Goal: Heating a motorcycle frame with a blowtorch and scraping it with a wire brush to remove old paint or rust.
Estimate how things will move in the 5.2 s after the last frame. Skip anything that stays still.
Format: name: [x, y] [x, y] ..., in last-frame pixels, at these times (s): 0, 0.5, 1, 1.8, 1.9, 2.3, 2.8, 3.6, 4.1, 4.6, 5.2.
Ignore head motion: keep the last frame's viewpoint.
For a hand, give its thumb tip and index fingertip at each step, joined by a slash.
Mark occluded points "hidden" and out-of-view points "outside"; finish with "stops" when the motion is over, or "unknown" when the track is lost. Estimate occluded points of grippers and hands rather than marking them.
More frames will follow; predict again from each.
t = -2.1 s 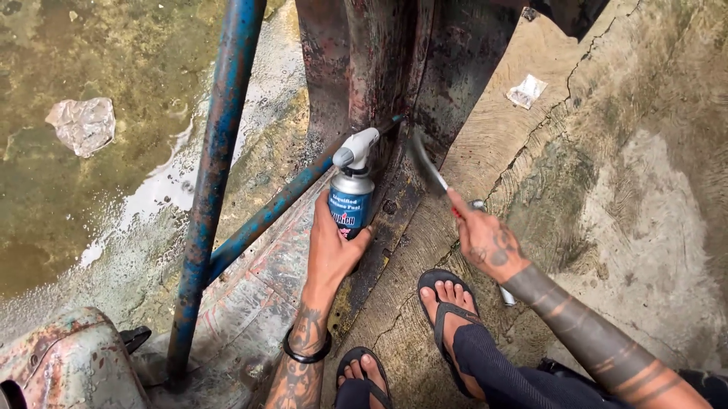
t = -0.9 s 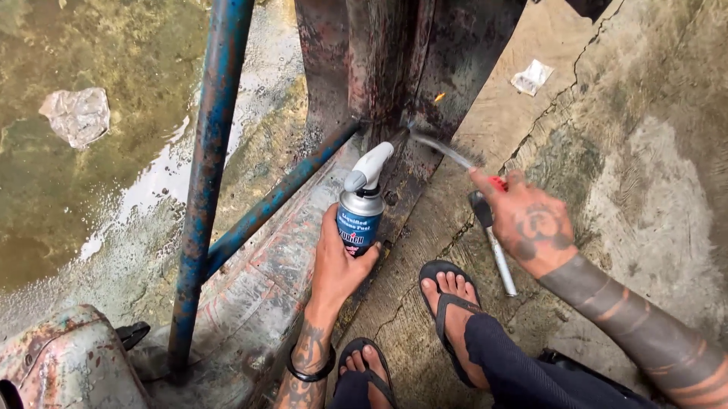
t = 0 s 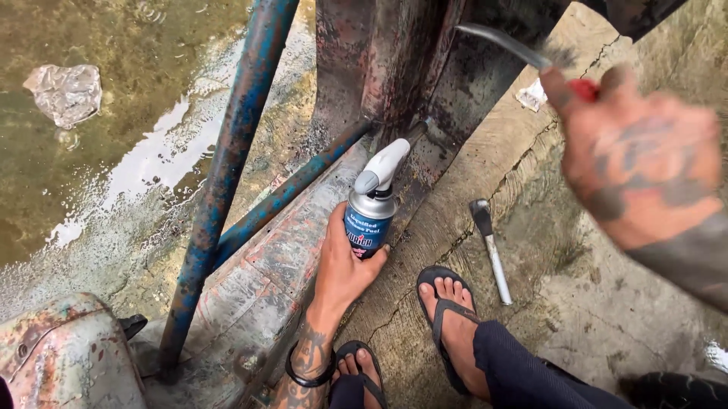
butane blowtorch with white head and blue canister: [372, 202] [372, 186] [362, 193] [359, 190] [358, 190] [356, 183] [373, 167] [347, 171] [351, 177] [365, 176] [373, 188]
wire brush with red handle: [539, 62] [490, 126] [485, 126] [488, 128] [513, 88] [494, 84] [469, 204] [530, 219] [452, 211] [456, 178] [509, 121]
left hand: [386, 246]/[349, 202] [390, 232]/[347, 181] [382, 244]/[338, 190] [383, 243]/[337, 188] [385, 244]/[339, 189] [396, 234]/[342, 187] [421, 218]/[352, 162] [395, 222]/[344, 177] [397, 224]/[337, 178] [395, 228]/[353, 178] [400, 238]/[361, 184]
right hand: [583, 140]/[583, 95] [527, 161]/[501, 116] [520, 153]/[507, 145] [521, 163]/[502, 136] [535, 130]/[515, 91] [513, 138]/[499, 105] [502, 244]/[486, 219] [545, 252]/[532, 246] [444, 280]/[446, 263] [464, 205]/[457, 196] [510, 169]/[516, 155]

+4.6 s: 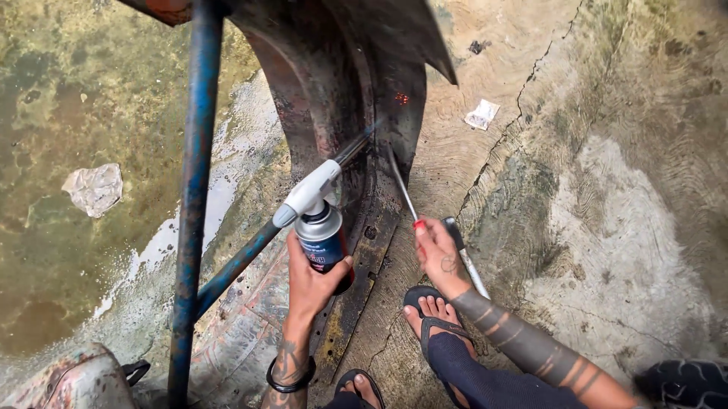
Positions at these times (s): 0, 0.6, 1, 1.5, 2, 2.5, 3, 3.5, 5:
butane blowtorch with white head and blue canister: [317, 220] [322, 230] [324, 225] [325, 234] [331, 242] [332, 241] [337, 244] [343, 245] [350, 247]
wire brush with red handle: [411, 206] [426, 154] [428, 169] [414, 200] [417, 177] [409, 209] [418, 195] [423, 185] [433, 187]
left hand: [349, 260]/[308, 224] [352, 268]/[313, 228] [353, 263]/[315, 227] [350, 272]/[314, 237] [353, 279]/[318, 245] [354, 278]/[320, 244] [352, 276]/[320, 243] [358, 277]/[324, 243] [363, 283]/[332, 246]
right hand: [421, 229]/[417, 221] [435, 194]/[441, 181] [443, 198]/[448, 188] [430, 225]/[432, 216] [425, 214]/[431, 206] [427, 233]/[431, 227] [430, 223]/[436, 215] [435, 214]/[439, 204] [449, 222]/[456, 211]

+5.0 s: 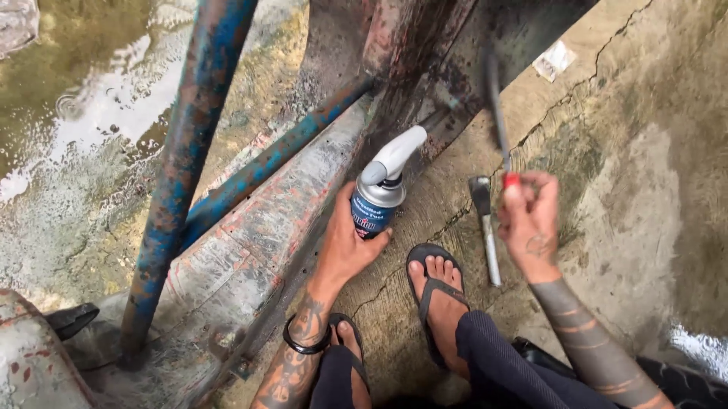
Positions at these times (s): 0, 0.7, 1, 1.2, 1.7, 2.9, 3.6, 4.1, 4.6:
butane blowtorch with white head and blue canister: [381, 189] [381, 195] [372, 195] [375, 190] [380, 131] [372, 136] [389, 143] [404, 152] [401, 163]
wire brush with red handle: [503, 139] [503, 141] [494, 145] [471, 163] [546, 50] [518, 53] [559, 51] [552, 115] [517, 196]
left hand: [388, 235]/[358, 182] [385, 242]/[361, 192] [380, 242]/[352, 193] [384, 237]/[354, 185] [391, 191]/[354, 129] [386, 195]/[346, 131] [393, 204]/[358, 140] [405, 211]/[375, 147] [407, 219]/[377, 159]
right hand: [510, 187]/[520, 176] [511, 192]/[517, 180] [502, 187]/[508, 177] [493, 190]/[498, 184] [547, 110]/[554, 101] [525, 109]/[532, 106] [554, 116]/[563, 114] [565, 166]/[575, 160] [527, 228]/[541, 214]

